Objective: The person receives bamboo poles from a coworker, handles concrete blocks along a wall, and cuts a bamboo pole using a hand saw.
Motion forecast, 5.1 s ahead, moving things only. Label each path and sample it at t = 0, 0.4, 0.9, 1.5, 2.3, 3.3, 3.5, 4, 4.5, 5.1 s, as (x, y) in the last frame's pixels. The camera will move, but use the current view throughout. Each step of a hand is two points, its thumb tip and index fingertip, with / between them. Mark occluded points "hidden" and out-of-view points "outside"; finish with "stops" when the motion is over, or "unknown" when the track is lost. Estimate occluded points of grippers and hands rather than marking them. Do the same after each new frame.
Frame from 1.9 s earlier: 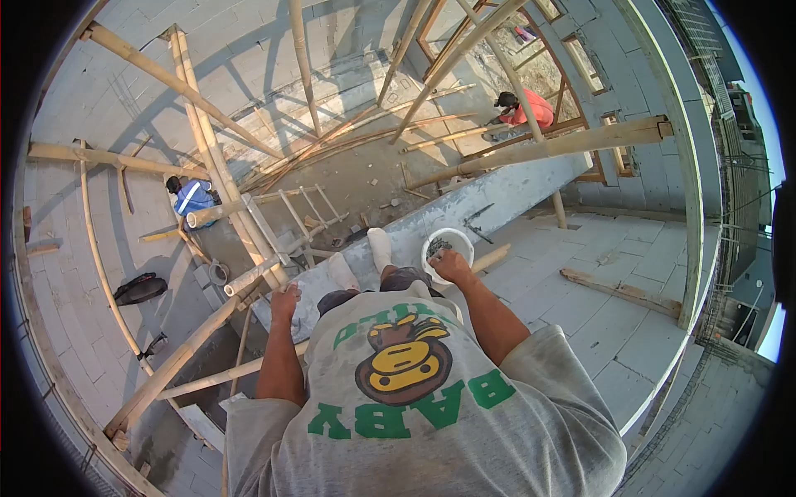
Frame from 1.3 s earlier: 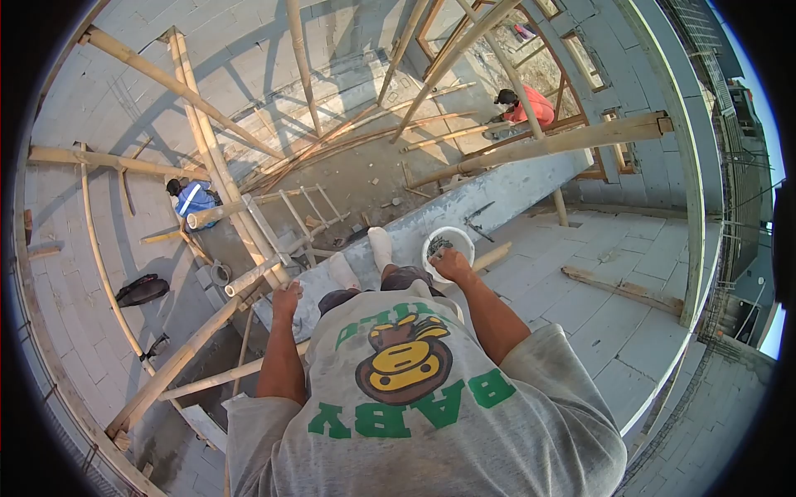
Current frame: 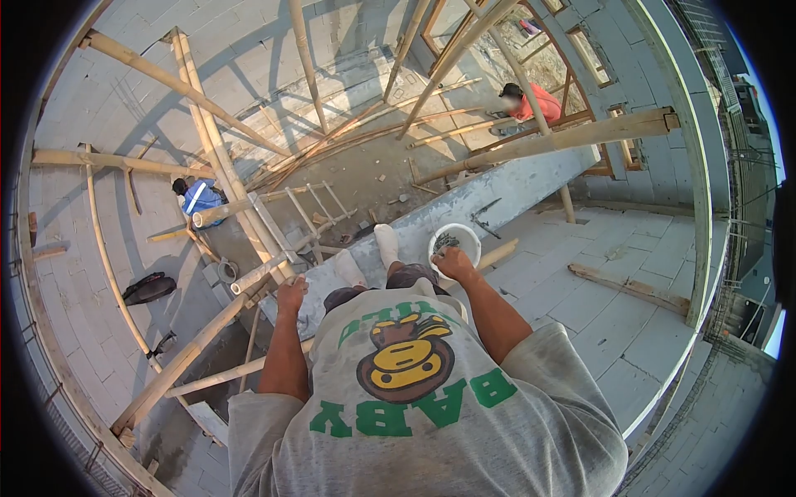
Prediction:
left hand: (301, 274)/(304, 279) (300, 274)/(303, 279) (294, 278)/(297, 280) (294, 278)/(297, 282) (298, 279)/(301, 281) (63, 385)/(66, 396) (64, 378)/(71, 388) (61, 373)/(62, 378) stops
right hand: (432, 258)/(439, 256) (431, 255)/(438, 253) (424, 252)/(433, 248) (426, 257)/(434, 254) (433, 247)/(441, 247) (367, 267)/(377, 266) (354, 275)/(368, 272) (339, 270)/(351, 268) (346, 278)/(357, 276) (343, 279)/(354, 276)

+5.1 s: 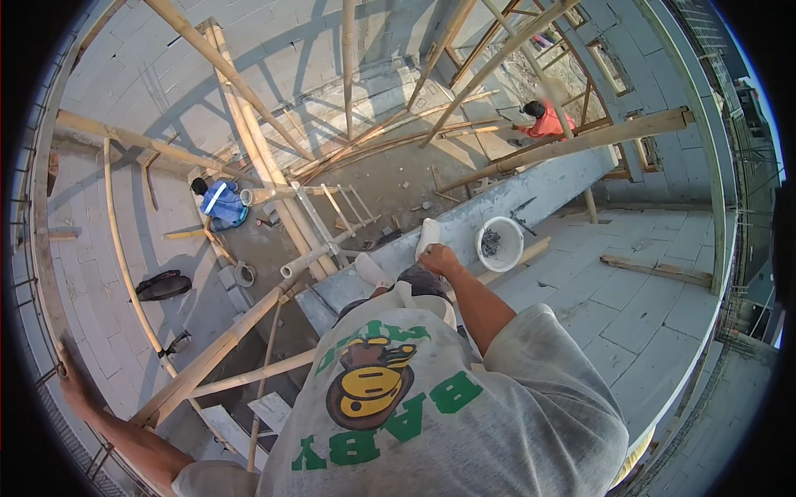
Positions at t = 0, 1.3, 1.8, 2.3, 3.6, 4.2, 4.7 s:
bamboo pole with notched end: (475, 130) (475, 130) (475, 130) (475, 130) (401, 179) (459, 189) (496, 109)
left hand: (60, 346)/(66, 358) (61, 347)/(62, 359) (62, 347)/(66, 361) (61, 349)/(64, 370) (235, 252)/(202, 228) (442, 247)/(457, 203) (476, 132)/(464, 104)
right hand: (419, 255)/(426, 255) (460, 179)/(469, 179) (435, 212)/(448, 205) (417, 218)/(426, 207) (373, 232)/(369, 244) (459, 240)/(444, 256) (549, 95)/(538, 117)

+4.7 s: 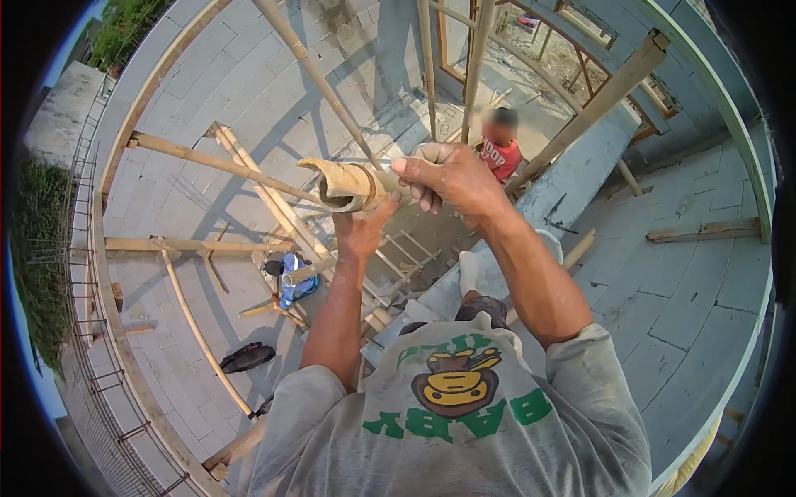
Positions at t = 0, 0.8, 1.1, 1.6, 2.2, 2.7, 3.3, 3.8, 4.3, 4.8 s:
bamboo pole with notched end: (383, 186) (401, 182) (408, 180) (421, 167) (357, 175) (357, 184) (363, 188) (362, 192) (371, 188) (413, 178)
left hand: (394, 204)/(374, 183) (391, 217)/(359, 191) (396, 214)/(367, 191) (383, 212)/(368, 193) (391, 188)/(380, 175) (378, 187)/(363, 171) (368, 204)/(353, 183) (360, 215)/(346, 200) (330, 220)/(336, 231) (366, 191)/(352, 180)
right hand: (395, 163)/(408, 183) (330, 176)/(347, 181) (340, 174)/(355, 181) (356, 197)/(367, 205) (342, 240)/(329, 172) (348, 216)/(350, 166) (308, 163)/(322, 170) (310, 186)/(325, 196) (325, 211)/(332, 229) (338, 174)/(330, 156)

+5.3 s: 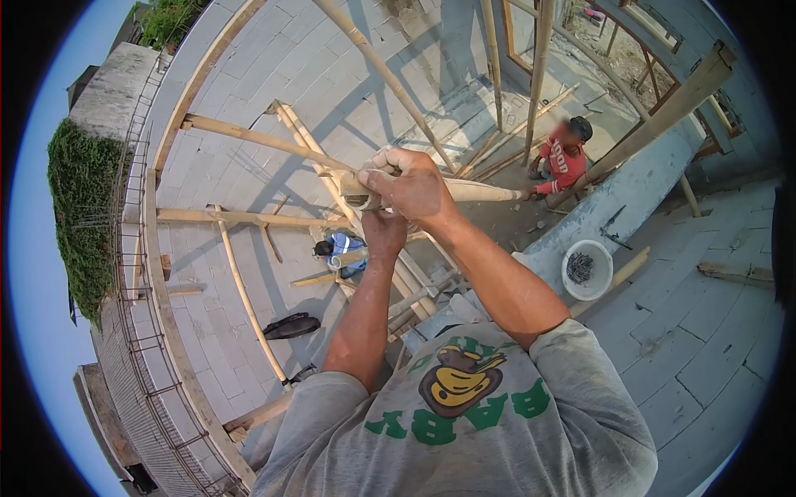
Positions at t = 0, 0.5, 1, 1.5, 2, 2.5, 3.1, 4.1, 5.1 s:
bamboo pole with notched end: (445, 190) (444, 193) (428, 204) (438, 192) (419, 189) (415, 202) (513, 155) stops
left hand: (409, 199)/(392, 184) (410, 211)/(396, 201) (346, 222)/(365, 209) (397, 212)/(388, 199) (400, 212)/(387, 191) (380, 232)/(373, 211) (362, 263)/(354, 254) (192, 390)/(184, 396) (192, 389)/(183, 393)
right hand: (363, 178)/(367, 179) (359, 182)/(368, 188) (356, 223)/(364, 223) (359, 197)/(369, 205) (405, 200)/(414, 201) (354, 245)/(357, 192) (410, 264)/(420, 236) (425, 305)/(437, 289) (454, 315)/(467, 306)

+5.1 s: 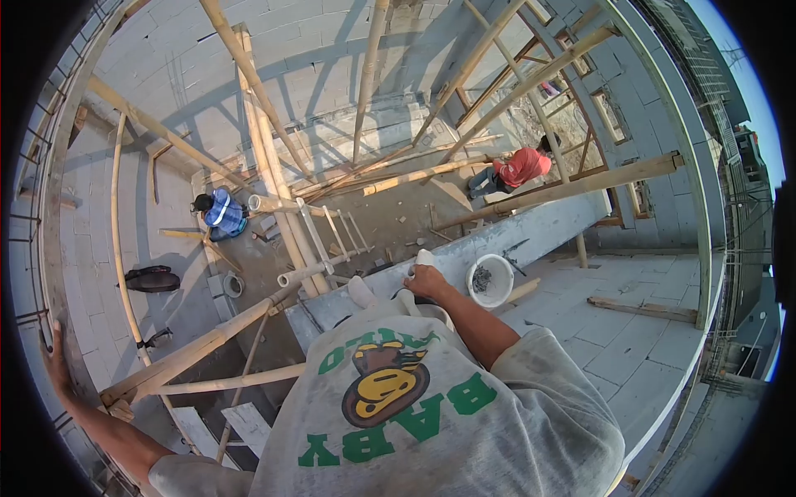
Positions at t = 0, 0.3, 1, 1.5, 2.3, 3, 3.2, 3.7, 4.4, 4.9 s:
right hand: (402, 282)/(413, 277) (402, 281)/(411, 274) (402, 280)/(412, 275) (404, 281)/(414, 277) (405, 282)/(417, 279) (401, 280)/(412, 275) (392, 276)/(402, 267) (380, 273)/(392, 263) (387, 277)/(400, 264) (364, 258)/(373, 251)

